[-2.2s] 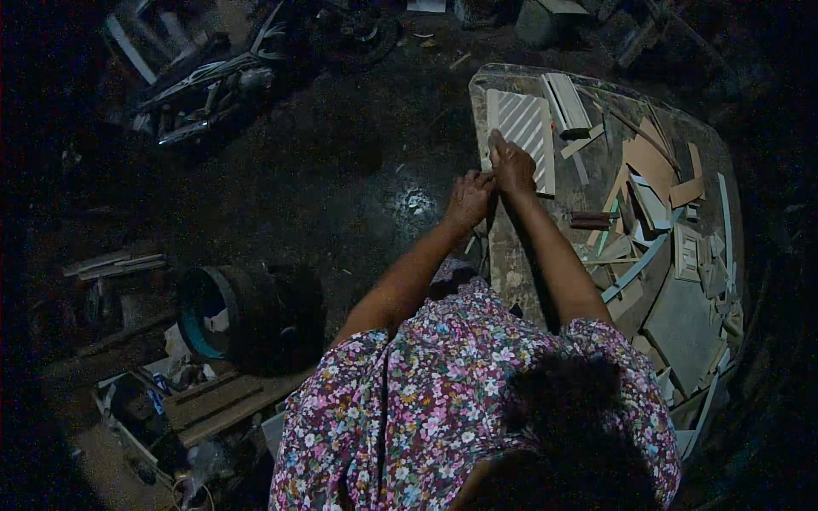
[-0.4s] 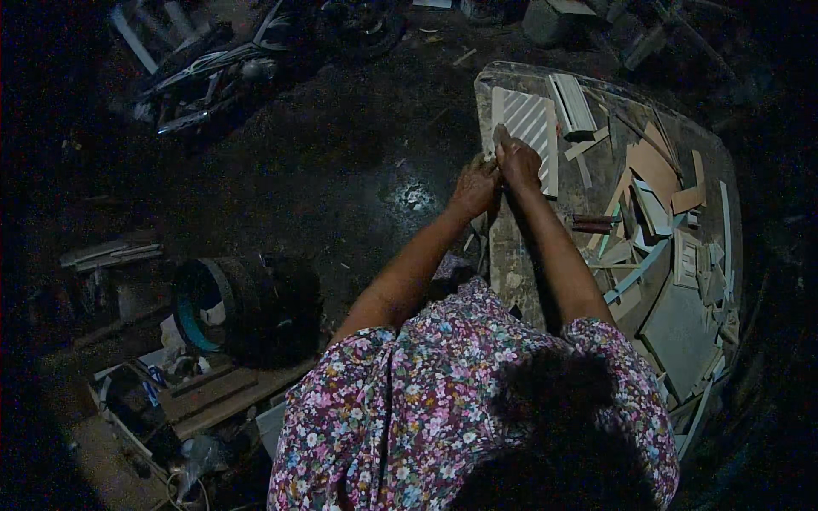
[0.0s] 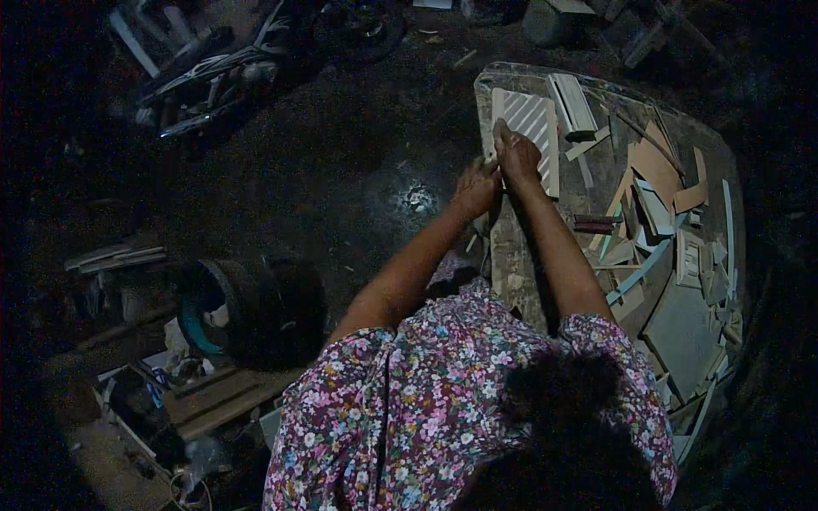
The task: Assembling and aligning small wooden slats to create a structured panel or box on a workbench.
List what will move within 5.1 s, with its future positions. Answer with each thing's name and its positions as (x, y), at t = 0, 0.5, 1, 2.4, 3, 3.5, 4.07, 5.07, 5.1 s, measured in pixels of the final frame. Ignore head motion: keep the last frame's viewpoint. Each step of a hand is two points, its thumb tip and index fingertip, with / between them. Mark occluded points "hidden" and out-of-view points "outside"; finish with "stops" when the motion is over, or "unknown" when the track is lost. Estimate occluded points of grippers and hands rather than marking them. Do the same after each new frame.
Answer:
small folded piece of sandpaper: (501, 128) (509, 132) (500, 134) (497, 124) (507, 112) (508, 113) (496, 116) stops
left hand: (500, 188)/(504, 174) (498, 187)/(499, 177) (495, 185)/(495, 168) (498, 179)/(497, 168) (500, 169)/(499, 151) (499, 163)/(496, 148) (494, 168)/(493, 149) stops
right hand: (501, 143)/(506, 126) (503, 144)/(510, 130) (501, 147)/(504, 127) (499, 135)/(505, 114) (500, 124)/(508, 111) (503, 124)/(507, 105) (493, 124)/(501, 111) (493, 127)/(494, 108) (494, 121)/(496, 102)

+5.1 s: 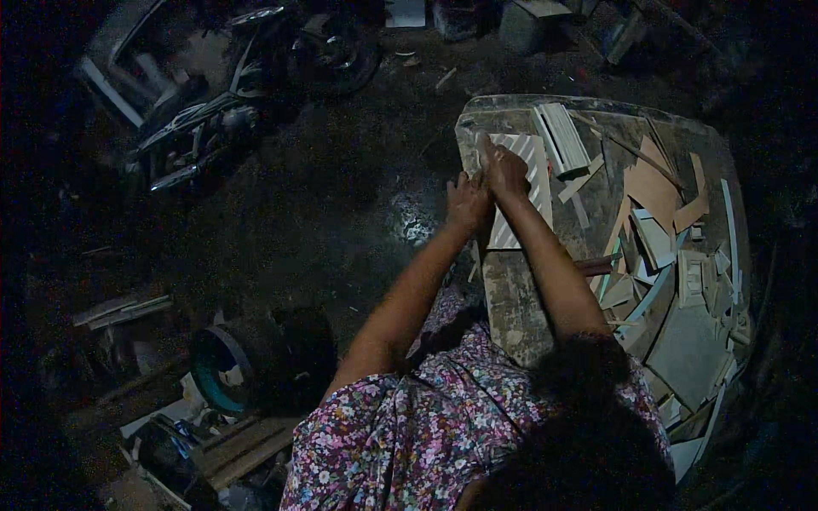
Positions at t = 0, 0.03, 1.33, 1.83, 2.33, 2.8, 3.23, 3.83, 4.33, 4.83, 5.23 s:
small folded piece of sandpaper: (482, 139) (487, 140) (504, 138) (499, 134) (497, 140) (492, 155) (492, 171) (493, 179) (495, 182) (499, 199) (499, 203)
left hand: (487, 197)/(484, 179) (490, 197)/(487, 179) (493, 199)/(492, 182) (495, 198)/(493, 182) (495, 209)/(491, 205) (494, 229)/(491, 224) (489, 245)/(491, 234) (492, 251)/(493, 238) (489, 250)/(493, 234) (486, 253)/(490, 237) (487, 256)/(493, 238)
right hand: (485, 153)/(485, 132) (486, 147)/(487, 126) (490, 143)/(495, 131) (488, 131)/(500, 146) (495, 152)/(503, 147) (494, 167)/(497, 155) (494, 181)/(496, 166) (496, 193)/(498, 176) (492, 202)/(497, 178) (492, 216)/(501, 215) (496, 211)/(504, 208)

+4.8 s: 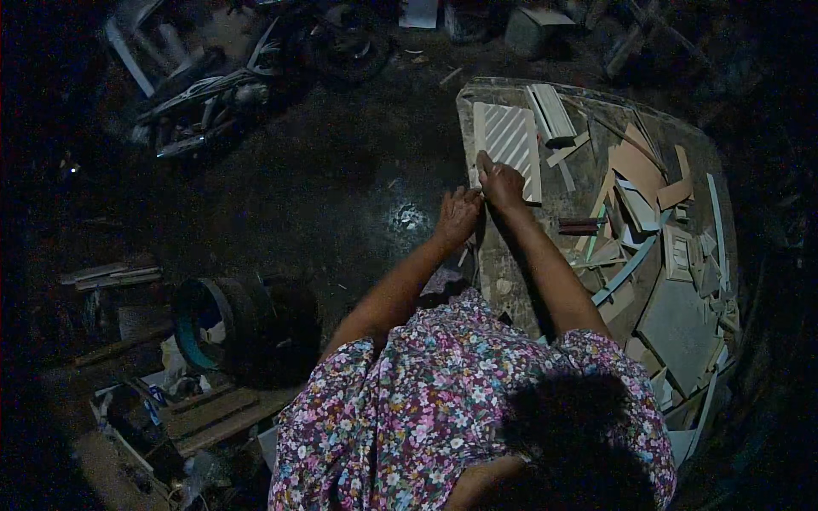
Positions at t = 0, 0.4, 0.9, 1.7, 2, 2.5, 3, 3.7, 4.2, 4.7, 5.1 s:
small folded piece of sandpaper: (483, 160) (484, 161) (482, 174) (485, 174) (480, 174) (479, 184) (480, 191) (478, 173) (481, 167) (481, 156) (479, 155)
right hand: (477, 174)/(485, 175) (481, 167)/(488, 167) (483, 186)/(482, 166) (483, 188)/(483, 166) (479, 190)/(484, 172) (479, 196)/(482, 172) (479, 198)/(485, 186) (476, 182)/(481, 170) (482, 182)/(485, 163) (483, 172)/(482, 150) (480, 171)/(483, 157)

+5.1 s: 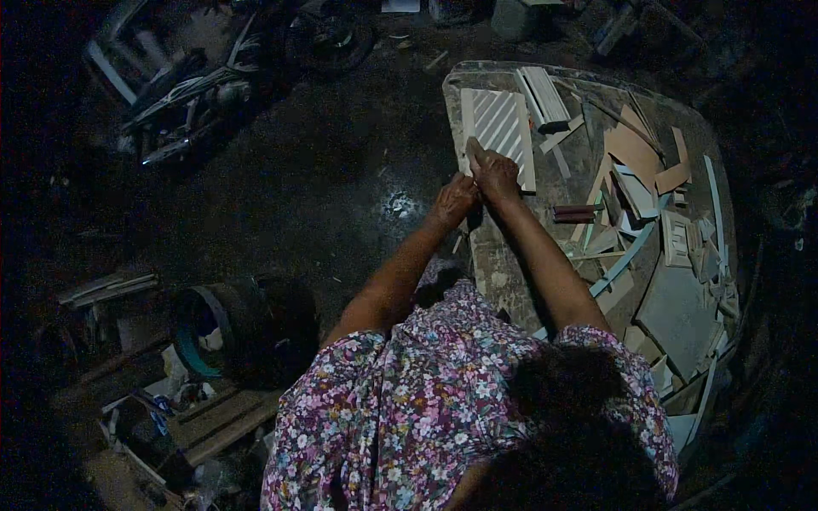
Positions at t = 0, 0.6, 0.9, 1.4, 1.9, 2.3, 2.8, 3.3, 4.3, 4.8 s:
small folded piece of sandpaper: (473, 146) (474, 153) (479, 142) (477, 151) (464, 167) (473, 165) (477, 176) (476, 143) (479, 131) (478, 125)
left hand: (469, 196)/(473, 189) (471, 195)/(470, 192) (468, 192)/(471, 189) (474, 190)/(471, 189) (465, 195)/(470, 194) (459, 199)/(466, 194) (461, 184)/(463, 183) (465, 195)/(472, 183) (478, 191)/(484, 177) (480, 184)/(483, 171)
right hand: (474, 162)/(477, 147) (474, 164)/(478, 146) (485, 156)/(482, 138) (480, 164)/(479, 143) (472, 179)/(472, 157) (475, 179)/(477, 163) (473, 186)/(480, 182) (472, 159)/(482, 147) (478, 148)/(481, 129) (481, 141)/(486, 124)

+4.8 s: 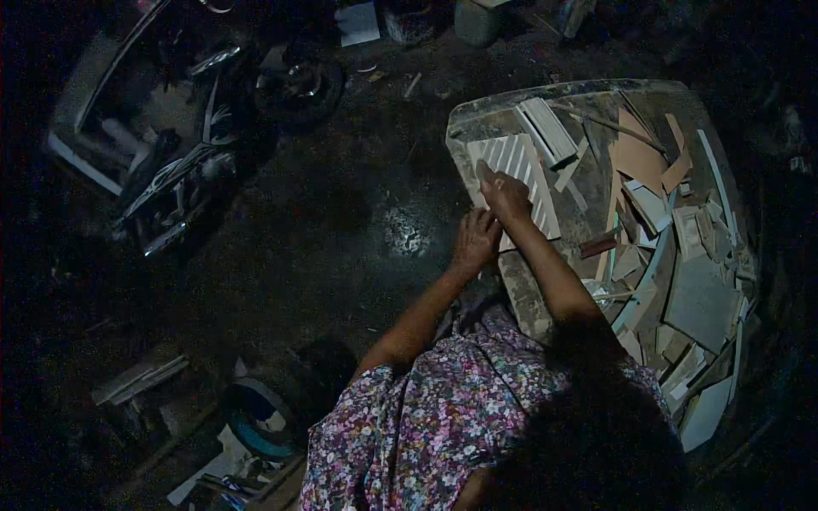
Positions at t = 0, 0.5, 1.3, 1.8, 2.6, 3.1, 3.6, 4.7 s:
small folded piece of sandpaper: (482, 169) (478, 164) (476, 149) (474, 146) (479, 137) (474, 140) (474, 149) (473, 150)
left hand: (495, 231)/(496, 217) (487, 224)/(489, 211) (480, 206)/(481, 192) (483, 202)/(485, 189) (483, 205)/(486, 190) (484, 209)/(485, 192) (481, 210)/(482, 193) (485, 217)/(484, 201)
right hand: (488, 185)/(489, 165) (481, 179)/(479, 155) (472, 163)/(478, 152) (469, 155)/(481, 151) (475, 152)/(484, 150) (473, 155)/(483, 151) (473, 163)/(482, 162) (474, 160)/(478, 152)

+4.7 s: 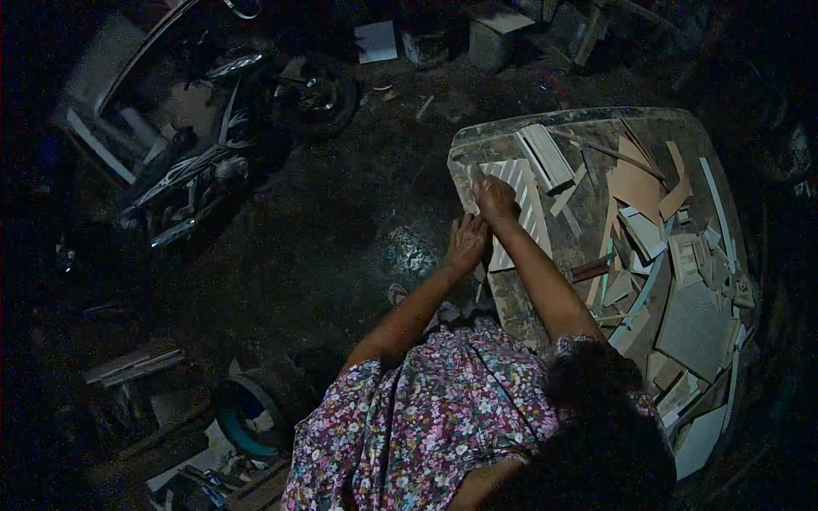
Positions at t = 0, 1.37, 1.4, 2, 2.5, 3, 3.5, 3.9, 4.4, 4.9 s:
small folded piece of sandpaper: (476, 174) (478, 169) (481, 171) (472, 175) (478, 189) (475, 195) (486, 196) (480, 206) (474, 205) (483, 208)
left hand: (484, 239)/(484, 223) (480, 241)/(482, 231) (481, 239)/(484, 229) (483, 238)/(483, 228) (482, 241)/(483, 227) (479, 239)/(480, 229) (483, 246)/(486, 234) (487, 255)/(489, 242) (480, 255)/(484, 240) (497, 278)/(497, 256)
right hand: (476, 184)/(480, 175) (475, 184)/(478, 166) (474, 179)/(480, 165) (474, 189)/(477, 171) (481, 200)/(485, 182) (478, 206)/(480, 184) (482, 207)/(489, 206) (481, 215)/(480, 196) (483, 214)/(485, 204) (490, 220)/(497, 215)

